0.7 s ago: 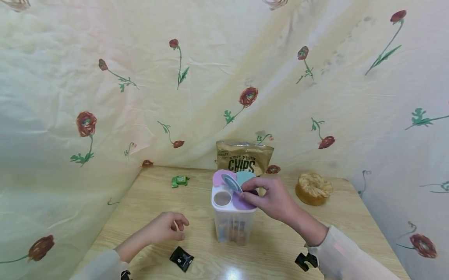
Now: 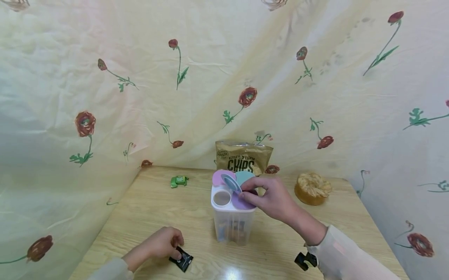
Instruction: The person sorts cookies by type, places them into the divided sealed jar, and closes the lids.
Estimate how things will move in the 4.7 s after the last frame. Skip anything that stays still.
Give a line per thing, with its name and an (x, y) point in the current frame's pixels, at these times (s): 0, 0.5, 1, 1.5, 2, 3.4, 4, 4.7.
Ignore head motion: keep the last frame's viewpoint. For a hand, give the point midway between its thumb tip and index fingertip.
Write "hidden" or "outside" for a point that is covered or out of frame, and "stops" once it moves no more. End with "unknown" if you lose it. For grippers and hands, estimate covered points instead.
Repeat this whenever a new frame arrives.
black cookie packet: (182, 260) (182, 258) (183, 250) (185, 222) (199, 191) (223, 198) hidden hidden
left hand: (188, 252) (187, 252) (188, 246) (192, 218) (204, 186) (233, 199) (224, 178) (226, 181)

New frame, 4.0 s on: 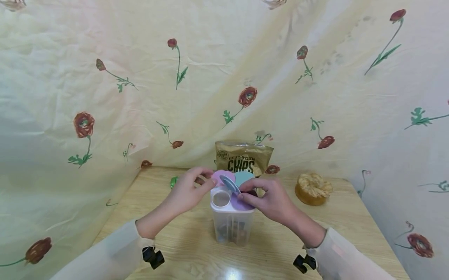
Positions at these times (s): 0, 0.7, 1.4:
light blue jar flip lid: (230, 185) (226, 192) (221, 197)

